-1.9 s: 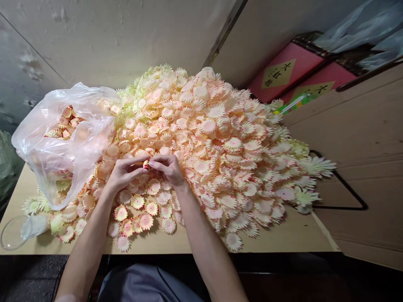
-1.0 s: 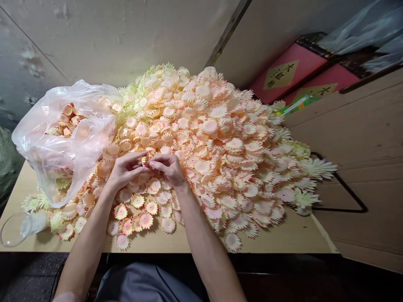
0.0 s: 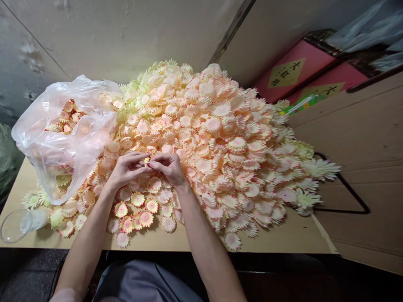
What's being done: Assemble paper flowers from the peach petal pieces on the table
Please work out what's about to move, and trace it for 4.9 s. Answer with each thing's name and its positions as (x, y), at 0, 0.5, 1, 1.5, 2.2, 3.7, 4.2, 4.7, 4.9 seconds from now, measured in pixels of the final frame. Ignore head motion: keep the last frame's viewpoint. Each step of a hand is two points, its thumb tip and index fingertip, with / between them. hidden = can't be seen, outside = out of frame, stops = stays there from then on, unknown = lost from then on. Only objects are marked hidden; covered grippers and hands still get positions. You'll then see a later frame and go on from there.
left hand: (150, 171)/(151, 156) (150, 171)/(152, 156) (151, 173)/(153, 157) (150, 172)/(151, 156) (151, 173)/(153, 157) (150, 170)/(150, 154) (142, 156)/(144, 152) (148, 167)/(147, 151) (147, 165)/(146, 154)
right hand: (149, 164)/(149, 164) (150, 164)/(150, 165) (150, 164)/(149, 164) (151, 162)/(150, 164) (151, 164)/(150, 165) (155, 157)/(155, 160) (147, 167)/(148, 160) (152, 160)/(150, 164) (160, 152)/(152, 159)

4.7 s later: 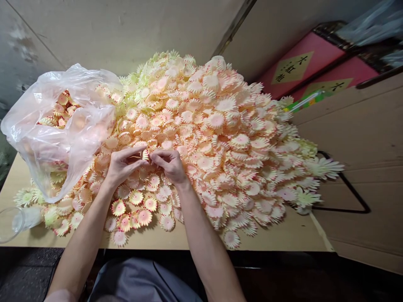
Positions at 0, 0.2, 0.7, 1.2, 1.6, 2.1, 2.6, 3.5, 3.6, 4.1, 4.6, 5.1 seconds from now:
right hand: (151, 157)/(149, 160) (160, 149)/(151, 155) (160, 148)/(152, 156) (159, 148)/(151, 155) (158, 148)/(151, 156) (155, 151)/(152, 157) (154, 155)/(152, 157) (152, 156)/(149, 157) (153, 156)/(150, 157) (153, 159)/(151, 161) (151, 161)/(150, 160) (152, 157)/(152, 160)

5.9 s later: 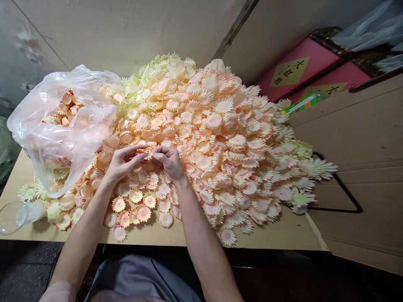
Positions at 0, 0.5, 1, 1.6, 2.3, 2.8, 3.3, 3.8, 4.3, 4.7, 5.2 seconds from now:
small stack of red-tipped peach paper petals: (149, 154) (146, 154) (148, 155) (154, 150) (151, 146) (142, 149) (143, 153) stops
left hand: (146, 157)/(146, 147) (148, 162)/(148, 148) (152, 164)/(149, 152) (152, 163)/(149, 151) (149, 156)/(144, 147) (144, 151)/(137, 147) (149, 156)/(143, 155) (142, 154)/(143, 152) (145, 157)/(145, 155) (144, 158)/(142, 157) (146, 155)/(143, 155)
right hand: (153, 153)/(155, 158) (151, 150)/(151, 155) (154, 146)/(155, 151) (157, 143)/(158, 148) (159, 140)/(158, 147) (151, 148)/(151, 149) (157, 141)/(158, 147) (155, 145)/(156, 147) (148, 149)/(152, 152) (165, 139)/(171, 139) (157, 148)/(157, 151)

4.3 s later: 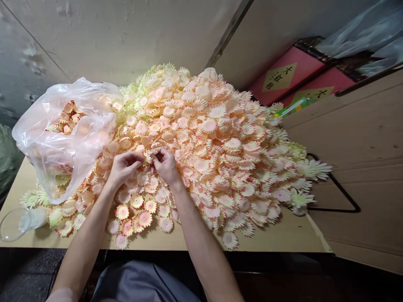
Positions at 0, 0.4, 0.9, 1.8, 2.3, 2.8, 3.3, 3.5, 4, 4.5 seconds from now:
left hand: (145, 162)/(144, 160) (144, 163)/(142, 162) (146, 160)/(143, 160) (147, 164)/(145, 156) (149, 167)/(145, 155) (149, 168)/(150, 154) (149, 168)/(148, 155) (148, 168)/(148, 154) (149, 167)/(150, 155) (143, 158)/(144, 155)
right hand: (148, 154)/(152, 157) (163, 145)/(169, 144) (155, 153)/(156, 156) (154, 156)/(153, 157) (151, 161)/(149, 161) (150, 161)/(149, 162) (151, 162)/(148, 161) (151, 162)/(148, 161) stops

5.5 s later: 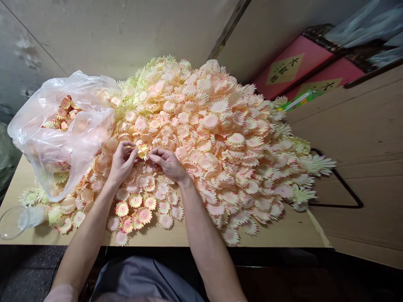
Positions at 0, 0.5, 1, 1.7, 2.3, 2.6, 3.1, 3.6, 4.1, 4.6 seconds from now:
small stack of red-tipped peach paper petals: (143, 152) (142, 155) (143, 153) (144, 154) (147, 152) (148, 153) (136, 161) (128, 158) (142, 153) (147, 152)
left hand: (139, 150)/(135, 149) (144, 157)/(140, 152) (144, 156)/(138, 150) (143, 156)/(136, 152) (147, 158)/(146, 156) (149, 157)/(145, 156) (139, 155)/(136, 151) (133, 149)/(127, 152) (144, 155)/(136, 156) (145, 157)/(143, 152)
right hand: (150, 156)/(150, 159) (148, 156)/(147, 159) (147, 156)/(152, 156) (151, 150)/(156, 150) (148, 154)/(150, 156) (150, 150)/(153, 153) (165, 139)/(167, 145) (154, 149)/(156, 151) (151, 152)/(153, 149) (152, 149)/(154, 159)

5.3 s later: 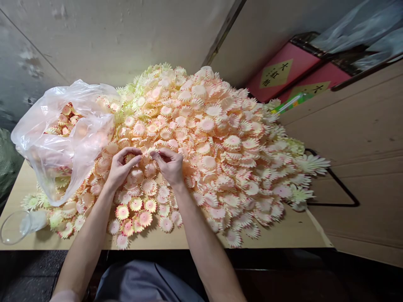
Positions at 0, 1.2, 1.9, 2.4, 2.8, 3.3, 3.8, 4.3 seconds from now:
small stack of red-tipped peach paper petals: (146, 154) (130, 154) (143, 158) (145, 160) stops
left hand: (141, 157)/(139, 153) (138, 161)/(128, 137) (147, 166)/(144, 151) (146, 169)/(145, 154) (147, 171)/(146, 157) (146, 174)/(146, 159) (139, 157)/(138, 154) (143, 162)/(138, 155)
right hand: (151, 153)/(155, 162) (158, 150)/(158, 144) (146, 164)/(147, 164) (147, 161)/(147, 160) (147, 163)/(147, 162) (148, 166)/(147, 165) (152, 159)/(155, 161) (150, 158)/(151, 162)

